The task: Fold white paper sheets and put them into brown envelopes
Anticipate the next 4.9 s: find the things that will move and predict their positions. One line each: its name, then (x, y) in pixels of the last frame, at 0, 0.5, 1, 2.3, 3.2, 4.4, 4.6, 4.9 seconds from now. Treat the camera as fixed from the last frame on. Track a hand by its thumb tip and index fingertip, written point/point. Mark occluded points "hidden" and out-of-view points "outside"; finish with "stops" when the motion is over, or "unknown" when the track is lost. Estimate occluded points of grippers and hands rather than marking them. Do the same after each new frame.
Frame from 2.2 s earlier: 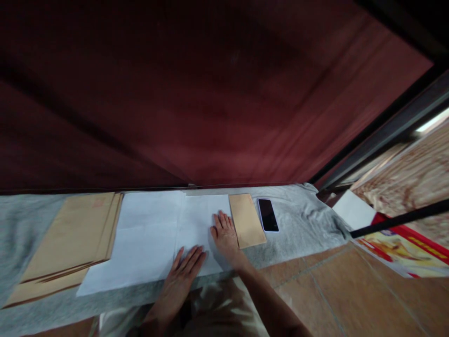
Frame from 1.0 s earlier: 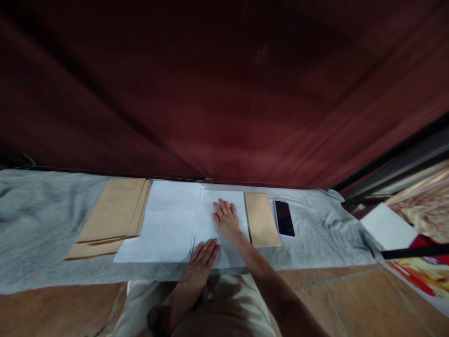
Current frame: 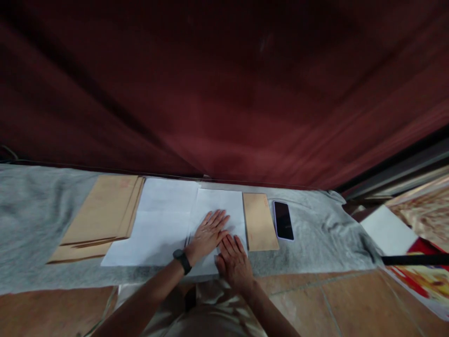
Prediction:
white paper sheet: (218, 228) (218, 228) (218, 228) (218, 228) (218, 230) (217, 241) stops
left hand: (226, 232)/(230, 219) (221, 207)/(222, 195) (219, 224)/(223, 212) (204, 276)/(214, 260) (208, 276)/(216, 257) (177, 280)/(199, 261) (176, 267)/(196, 255) (177, 268)/(199, 258)
right hand: (218, 258)/(217, 241) (218, 257)/(216, 239) (219, 257)/(221, 237) (208, 265)/(208, 245) (244, 280)/(241, 260) (254, 281)/(236, 265) (250, 279)/(234, 267) (248, 274)/(239, 262)

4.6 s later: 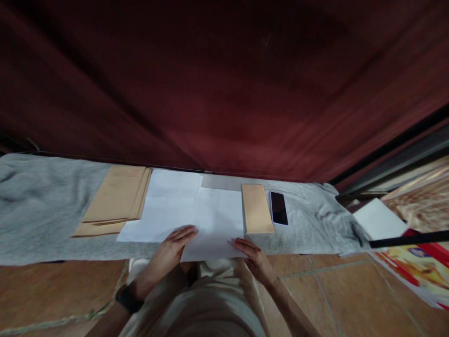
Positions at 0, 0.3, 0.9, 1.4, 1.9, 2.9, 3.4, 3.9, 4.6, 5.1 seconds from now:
white paper sheet: (216, 224) (216, 226) (216, 231) (215, 224) (216, 213) stops
left hand: (181, 244)/(199, 234) (182, 245)/(201, 237) (183, 238)/(199, 232) (187, 235)/(197, 227) (193, 223)/(191, 229) (196, 214)/(197, 210) (194, 214)/(192, 202) (223, 210)/(223, 200) (212, 210)/(213, 197) (214, 208)/(207, 195)
right hand: (246, 255)/(232, 244) (245, 251)/(237, 241) (242, 249)/(236, 237) (244, 240)/(236, 228) (241, 224)/(238, 223) (224, 223)/(222, 211) (219, 219)/(219, 207) (222, 220)/(221, 207) (217, 204)/(220, 194) (222, 212)/(227, 200)

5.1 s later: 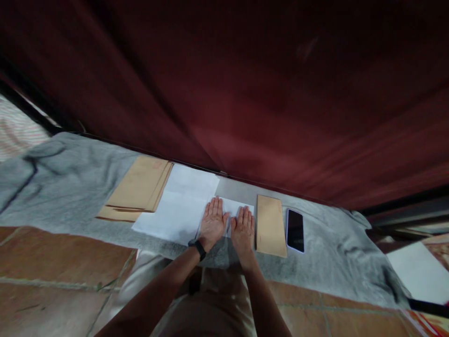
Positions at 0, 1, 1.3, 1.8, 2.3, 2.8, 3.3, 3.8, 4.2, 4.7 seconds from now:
left hand: (226, 214)/(221, 200) (226, 217)/(225, 203) (228, 223)/(229, 209) (228, 222)/(228, 209) (228, 222)/(229, 208) (229, 226)/(234, 214) stops

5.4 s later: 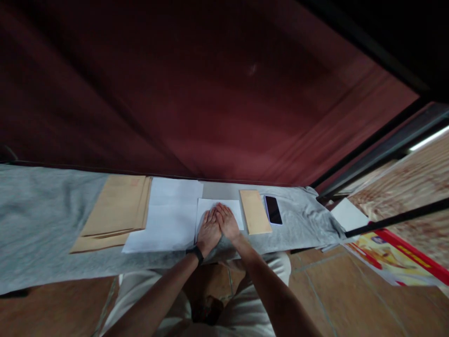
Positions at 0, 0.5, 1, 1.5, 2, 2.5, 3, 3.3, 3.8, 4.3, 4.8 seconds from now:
white paper sheet: (220, 215) (220, 216) (221, 215) (222, 216) (221, 216) (220, 216) (220, 214) (221, 215) (235, 200) (223, 216) (223, 214)
left hand: (219, 225)/(221, 213) (219, 227)/(220, 215) (215, 227)/(217, 213) (221, 217)/(219, 206) (214, 213)/(208, 202) (216, 236)/(217, 223) (207, 235)/(215, 226) (208, 233)/(214, 229) (212, 210)/(200, 193) (207, 216)/(200, 199) (204, 212)/(203, 195)
right hand: (220, 215)/(216, 207) (221, 214)/(219, 207) (216, 213)/(214, 206) (228, 216)/(231, 206) (224, 213)/(229, 203) (227, 220)/(232, 209) (218, 236)/(217, 222) (217, 235)/(216, 221) (240, 207)/(235, 203) unknown

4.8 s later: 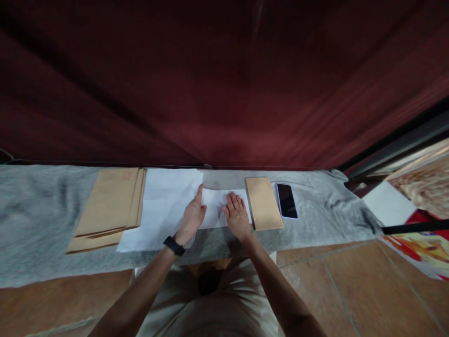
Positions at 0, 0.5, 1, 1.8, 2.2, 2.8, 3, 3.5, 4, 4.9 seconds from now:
left hand: (203, 206)/(200, 186) (227, 208)/(223, 194) (220, 210)/(213, 196) (220, 212)/(214, 197) (224, 209)/(225, 195) (217, 206)/(210, 193) (215, 208)/(209, 195) (223, 230)/(227, 216) (220, 242)/(217, 222) (219, 244)/(215, 224)
right hand: (225, 209)/(226, 196) (227, 206)/(226, 193) (229, 209)/(237, 197) (235, 229)/(236, 215) (223, 200)/(221, 192) (228, 205)/(234, 193) (230, 208)/(236, 195) (230, 222)/(233, 207) (231, 237)/(239, 220) (228, 215)/(232, 202)

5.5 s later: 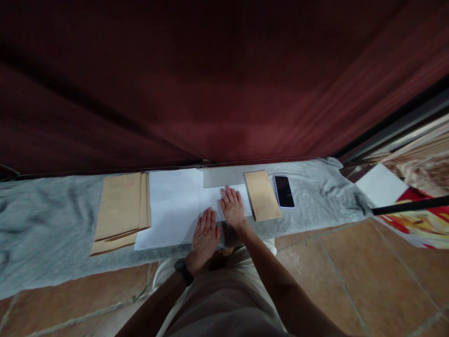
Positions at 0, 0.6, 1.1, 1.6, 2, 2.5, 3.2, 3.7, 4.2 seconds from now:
left hand: (216, 228)/(215, 211) (222, 204)/(220, 191) (222, 202)/(219, 190) (221, 204)/(219, 191) (227, 226)/(230, 212) (223, 233)/(223, 216) (226, 219)/(229, 205) (226, 205)/(223, 192) (220, 198)/(215, 186)
right hand: (221, 201)/(222, 190) (228, 205)/(230, 193) (231, 213)/(239, 200) (233, 226)/(242, 212) (234, 229)/(239, 214) (230, 231)/(233, 215) (233, 232)/(241, 216) (234, 231)/(240, 215) (226, 217)/(231, 202)

